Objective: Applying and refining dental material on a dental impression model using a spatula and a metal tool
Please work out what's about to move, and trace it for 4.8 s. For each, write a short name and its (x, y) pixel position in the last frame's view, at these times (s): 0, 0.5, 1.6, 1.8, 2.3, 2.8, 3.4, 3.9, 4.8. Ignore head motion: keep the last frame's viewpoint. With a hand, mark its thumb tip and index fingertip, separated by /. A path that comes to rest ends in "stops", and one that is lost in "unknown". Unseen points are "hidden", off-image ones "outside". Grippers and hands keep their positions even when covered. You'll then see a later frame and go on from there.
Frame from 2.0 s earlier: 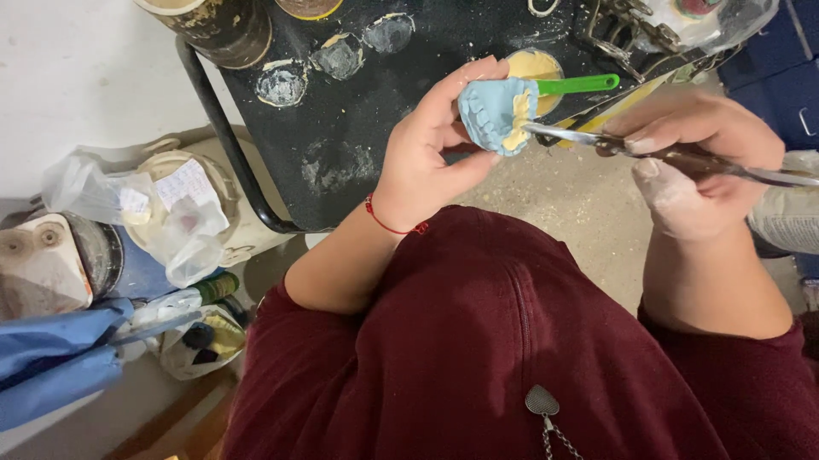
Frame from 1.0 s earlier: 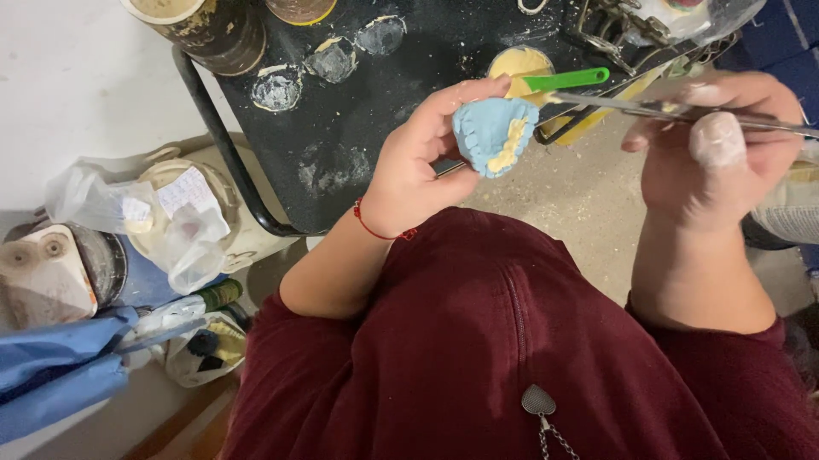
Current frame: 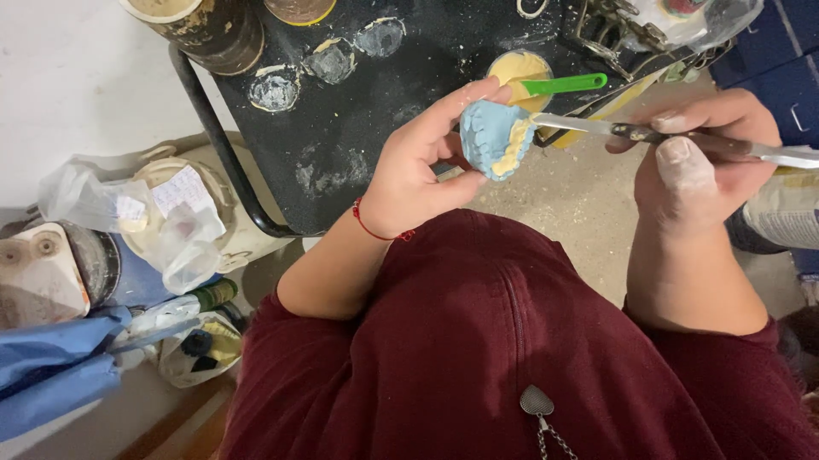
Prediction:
double-ended metal dental spatula: (685, 141) (688, 147) (675, 181) (667, 183) (672, 188) (666, 196) (667, 208) (690, 190) (659, 215)
left hand: (489, 174)/(491, 86) (491, 172)/(497, 85) (472, 186)/(495, 93) (476, 184)/(492, 92) (477, 182)/(493, 89) stops
right hand: (668, 140)/(668, 122) (665, 150)/(673, 129) (656, 192)/(662, 166) (643, 184)/(643, 172) (639, 191)/(645, 176) (632, 201)/(639, 179) (682, 246)/(638, 196) (678, 227)/(676, 172) (661, 267)/(636, 195)

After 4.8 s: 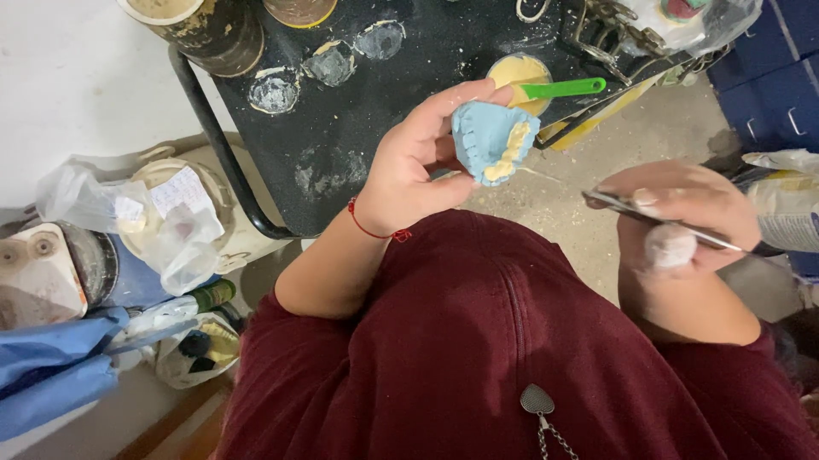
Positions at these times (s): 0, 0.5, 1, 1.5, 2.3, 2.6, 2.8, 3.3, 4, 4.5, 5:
blue dental model: (494, 142) (495, 142) (469, 130) (456, 110) (461, 99) (475, 108) (473, 111) (457, 115) stops
double-ended metal dental spatula: (659, 220) (651, 217) (700, 106) (561, 115) (609, 101) (654, 178) (618, 203) (583, 214) (588, 211) (604, 201) (697, 138)
left hand: (481, 182)/(488, 91) (483, 181)/(491, 92) (478, 167)/(462, 102) (464, 151)/(452, 78) (467, 138)/(453, 71) (481, 139)/(466, 66) (485, 140)/(458, 81) (482, 141)/(440, 65) (474, 130)/(432, 70) (473, 133)/(436, 69) (493, 141)/(448, 57)
right hand: (660, 271)/(636, 199) (648, 228)/(632, 196) (787, 158)/(731, 95) (543, 107)/(540, 109) (620, 90)/(600, 96) (656, 186)/(649, 164) (606, 209)/(608, 186) (572, 226)/(573, 202) (577, 218)/(574, 198) (591, 206)/(585, 182) (722, 143)/(701, 123)

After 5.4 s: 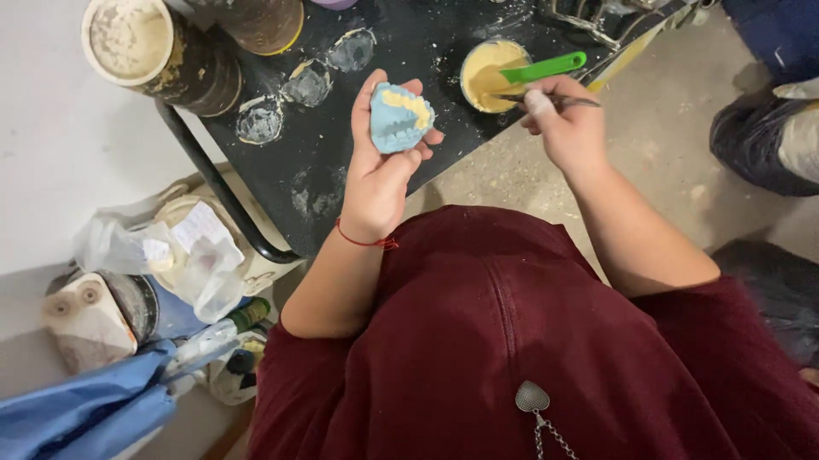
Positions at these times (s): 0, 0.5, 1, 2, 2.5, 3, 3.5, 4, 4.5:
blue dental model: (401, 118) (415, 122) (425, 117) (438, 131) (440, 134) (437, 136) (404, 128) (415, 128) (416, 121)
double-ended metal dental spatula: (544, 97) (539, 108) (622, 132) (602, 159) (613, 164) (587, 188) (625, 75) (550, 101) (563, 95)
left hand: (416, 151)/(381, 79) (441, 151)/(397, 86) (449, 152)/(394, 82) (446, 159)/(410, 108) (448, 158)/(412, 110) (447, 157)/(406, 110) (433, 162)/(368, 95) (440, 165)/(387, 98) (440, 157)/(387, 89)
right hand: (532, 92)/(529, 94) (525, 100)/(519, 102) (610, 138)/(609, 112) (587, 171)/(588, 146) (598, 171)/(595, 144) (567, 194)/(565, 174) (616, 68)/(616, 52) (531, 96)/(529, 104) (561, 86)/(552, 97)

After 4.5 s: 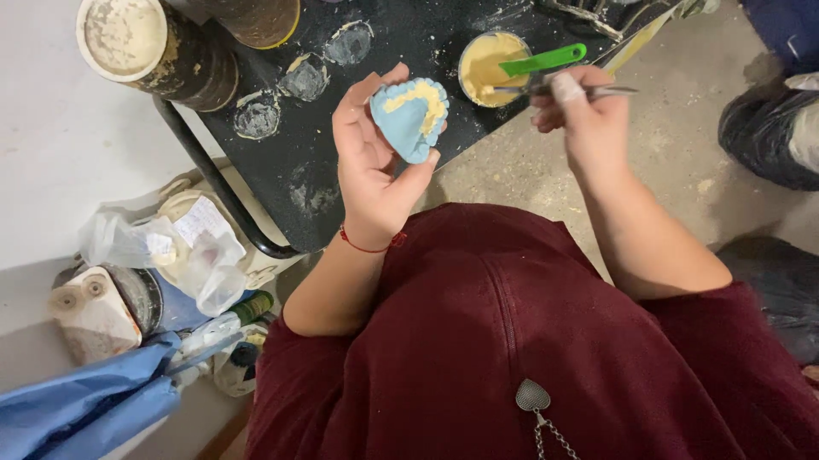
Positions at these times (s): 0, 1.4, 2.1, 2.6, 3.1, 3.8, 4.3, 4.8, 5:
blue dental model: (409, 118) (427, 115) (429, 118) (427, 115) (429, 117) (434, 121) (429, 121) stops
double-ended metal dental spatula: (563, 89) (570, 175) (585, 169) (589, 161) (583, 165) (582, 173) (573, 193) (577, 191) (624, 175)
left hand: (434, 154)/(379, 85) (436, 143)/(393, 84) (440, 148)/(396, 91) (443, 145)/(378, 86) (442, 146)/(378, 87) (447, 151)/(399, 85) (444, 147)/(375, 92) (441, 148)/(375, 94) (444, 150)/(388, 82)
right hand: (561, 80)/(551, 91) (557, 178)/(552, 159) (566, 173)/(569, 159) (569, 170)/(575, 152) (566, 169)/(567, 153) (573, 177)/(564, 152) (560, 197)/(553, 178) (565, 201)/(557, 181) (604, 180)/(604, 159)

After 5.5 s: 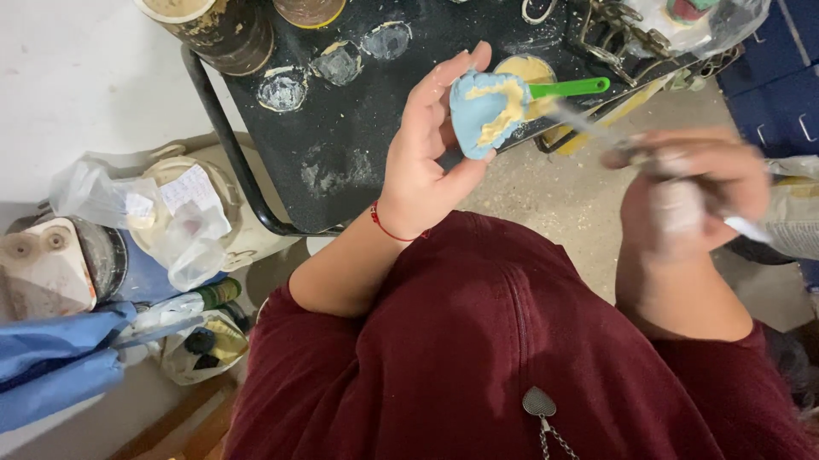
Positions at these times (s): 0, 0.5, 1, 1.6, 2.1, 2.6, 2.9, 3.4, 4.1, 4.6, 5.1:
blue dental model: (488, 111) (446, 107) (438, 114) (509, 113) (508, 112) (498, 111) (499, 111) (499, 120) (504, 120) stops
double-ended metal dental spatula: (672, 179) (778, 88) (691, 95) (596, 100) (668, 82) (719, 90) (744, 150) (627, 228) (631, 220) stops
left hand: (492, 145)/(466, 63) (461, 140)/(417, 57) (450, 152)/(413, 79) (506, 146)/(493, 70) (502, 144)/(492, 64) (495, 148)/(480, 58) (495, 152)/(479, 59) (498, 164)/(474, 72) (501, 158)/(478, 70) stops
right hand: (693, 225)/(659, 165) (810, 116)/(800, 68) (693, 101)/(704, 93) (598, 113)/(599, 98) (658, 96)/(679, 87) (714, 106)/(724, 79) (748, 176)/(766, 168) (613, 246)/(618, 225) (624, 253)/(618, 212) (615, 252)/(621, 211) (616, 249)/(613, 217)

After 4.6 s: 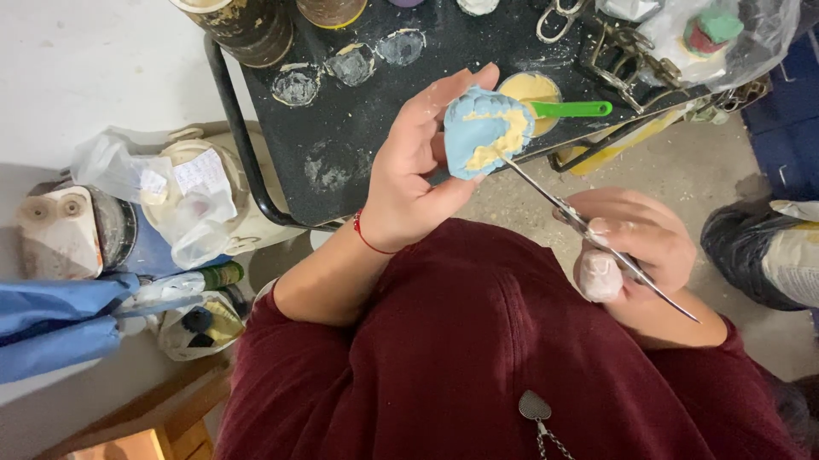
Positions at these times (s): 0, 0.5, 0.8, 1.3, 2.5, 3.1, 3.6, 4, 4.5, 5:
blue dental model: (488, 132) (489, 131) (491, 133) (490, 132) (489, 129) (487, 130) (472, 125) (448, 123) (451, 104) (457, 112)
double-ended metal dental spatula: (603, 243) (605, 244) (612, 247) (609, 245) (586, 256) (618, 257) (720, 116) (585, 123) (575, 133) (637, 105)
left hand: (486, 168)/(464, 83) (486, 166)/(466, 80) (487, 169)/(468, 84) (486, 166)/(466, 83) (493, 167)/(468, 78) (487, 170)/(463, 79) (473, 174)/(453, 72) (460, 163)/(434, 74) (463, 153)/(442, 79) (473, 154)/(458, 77)
right hand: (587, 272)/(594, 231) (588, 269)/(588, 237) (605, 292)/(601, 239) (588, 269)/(591, 234) (577, 284)/(577, 246) (628, 314)/(605, 251) (706, 119)/(729, 92) (565, 118)/(563, 118) (559, 123)/(557, 130) (633, 90)/(622, 99)

